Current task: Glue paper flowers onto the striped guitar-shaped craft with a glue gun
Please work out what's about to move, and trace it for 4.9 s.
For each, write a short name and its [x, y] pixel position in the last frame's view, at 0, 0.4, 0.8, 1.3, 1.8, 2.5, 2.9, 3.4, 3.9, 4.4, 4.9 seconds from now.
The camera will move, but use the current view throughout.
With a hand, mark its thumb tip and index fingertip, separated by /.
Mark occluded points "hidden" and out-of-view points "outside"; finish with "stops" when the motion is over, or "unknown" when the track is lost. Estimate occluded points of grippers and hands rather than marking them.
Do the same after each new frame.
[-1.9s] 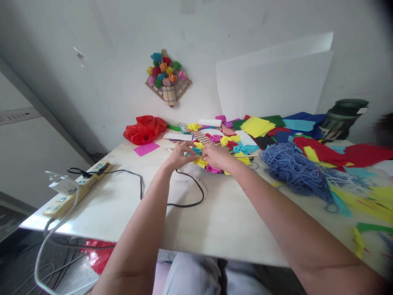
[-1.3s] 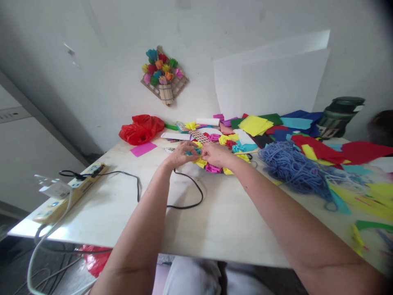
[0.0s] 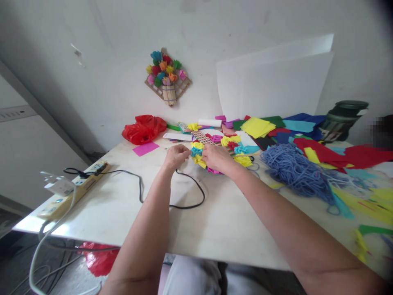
left hand: [191, 151]/[189, 155] [191, 154]/[189, 163] [182, 155]/[181, 160] [180, 162]/[172, 158] [196, 159]/[194, 159] [199, 165]/[200, 163] [198, 166]/[199, 164] [197, 166]/[199, 164] [197, 166]/[199, 165] [197, 165]/[200, 164] [188, 157]/[192, 158]
right hand: [203, 158]/[204, 159] [203, 158]/[204, 159] [201, 159]/[204, 160] [203, 159]/[203, 159] [203, 161]/[204, 161] [208, 164]/[205, 165] [210, 162]/[206, 164] [207, 160]/[206, 163] [230, 144]/[228, 145] [263, 144]/[262, 142] [257, 150]/[258, 149]

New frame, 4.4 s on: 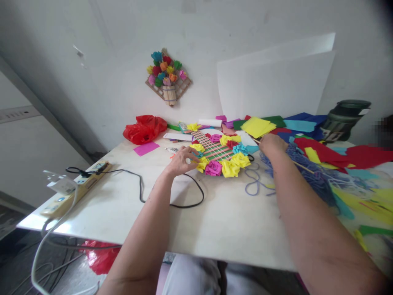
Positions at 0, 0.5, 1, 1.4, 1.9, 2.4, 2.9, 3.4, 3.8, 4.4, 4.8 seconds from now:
white hot glue gun: [173, 152] [173, 152] [173, 152] [173, 152] [175, 155] [177, 130] [206, 126] [211, 127] [214, 127] [214, 132] [219, 134]
left hand: [196, 165]/[200, 164] [188, 157]/[192, 157] [189, 161]/[188, 163] [176, 158]/[173, 159] [178, 165]/[174, 162] [184, 144]/[180, 146] [190, 144]/[191, 144] [187, 156]/[189, 153] [192, 162]/[196, 158] [193, 162]/[197, 158] [183, 157]/[182, 153]
right hand: [263, 144]/[262, 142] [257, 150]/[258, 149] [257, 149]/[258, 147] [246, 139]/[244, 140] [227, 137]/[225, 138] [200, 140]/[200, 140] [201, 136]/[201, 137] [204, 139]/[211, 142] [208, 139]/[211, 136] [212, 148]/[212, 144] [217, 150]/[220, 142]

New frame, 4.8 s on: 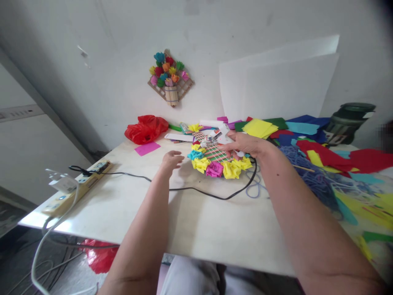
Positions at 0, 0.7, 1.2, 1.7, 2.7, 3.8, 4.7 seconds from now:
white hot glue gun: [220, 136] [219, 142] [217, 145] [215, 146] [219, 141] [231, 122] [225, 126]
left hand: [184, 157]/[182, 154] [197, 166]/[196, 162] [196, 167]/[197, 163] [196, 168]/[197, 164] [197, 165]/[196, 163] [191, 156]/[185, 153] [197, 163]/[188, 155]
right hand: [218, 151]/[222, 144] [221, 156]/[223, 149] [220, 157]/[225, 153] [217, 158]/[226, 156] [222, 154]/[223, 144] [224, 129]/[228, 133] [216, 132]/[222, 136]

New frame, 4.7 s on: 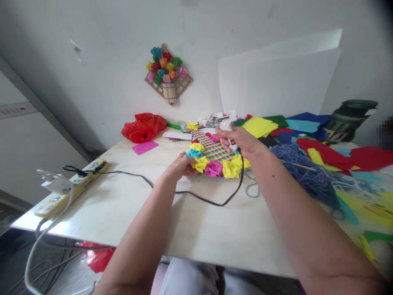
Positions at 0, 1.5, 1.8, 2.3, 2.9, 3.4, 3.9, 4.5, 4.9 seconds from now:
striped guitar-shaped craft with paper flowers: [212, 150] [213, 147] [215, 145] [205, 143] [190, 140] stops
white hot glue gun: [225, 124] [224, 124] [229, 120] [231, 117] [232, 125] [232, 130] [232, 134] [231, 134] [236, 129]
left hand: [196, 163]/[186, 154] [198, 138]/[197, 140] [201, 135]/[200, 138] [189, 134]/[189, 134] [171, 146]/[174, 146] [172, 149]/[177, 147] [184, 141]/[184, 141] [183, 138]/[180, 131] [176, 140]/[176, 132]
right hand: [215, 130]/[221, 134] [216, 132]/[227, 135] [220, 127]/[227, 133] [221, 124]/[226, 130] [221, 129]/[227, 134] [222, 133]/[227, 138] [223, 138]/[226, 141] [223, 141]/[228, 145] [226, 136]/[230, 140]

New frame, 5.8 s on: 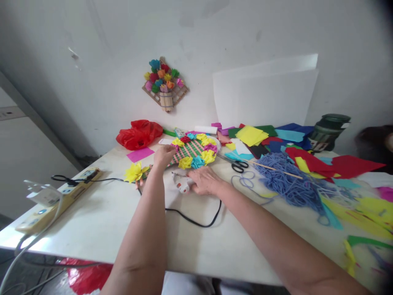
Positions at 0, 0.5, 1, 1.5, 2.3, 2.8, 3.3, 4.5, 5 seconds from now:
white hot glue gun: [183, 183] [190, 179] stops
left hand: [175, 151]/[175, 149] [189, 153]/[191, 152] [197, 152]/[200, 150] [191, 150]/[194, 147] [189, 150]/[189, 146] [190, 151]/[194, 146] [185, 146]/[186, 142] [199, 153]/[203, 150] [201, 152]/[203, 145]
right hand: [193, 185]/[190, 180] [190, 180]/[190, 177] [215, 141]/[214, 143] [219, 146]/[219, 147] [214, 156]/[212, 155] [212, 156]/[211, 154] [212, 157]/[209, 153] [214, 144]/[213, 145] [221, 145]/[217, 144]

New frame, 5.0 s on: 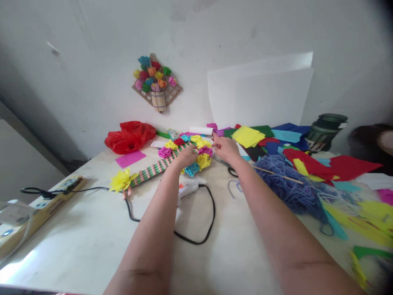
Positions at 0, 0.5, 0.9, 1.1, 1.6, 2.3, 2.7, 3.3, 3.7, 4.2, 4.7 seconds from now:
thin wooden skewer: [278, 175] [278, 175] [278, 175] [278, 175] [264, 154] [241, 148] [239, 142] [230, 137] stops
right hand: [216, 147]/[212, 147] [242, 162]/[241, 158] [246, 161]/[245, 156] [249, 165]/[246, 160] [226, 142]/[224, 142] [213, 150]/[215, 152] [211, 149]/[213, 149] [208, 151]/[210, 150] [206, 151]/[206, 151] [211, 152]/[204, 155] [210, 151]/[203, 152]

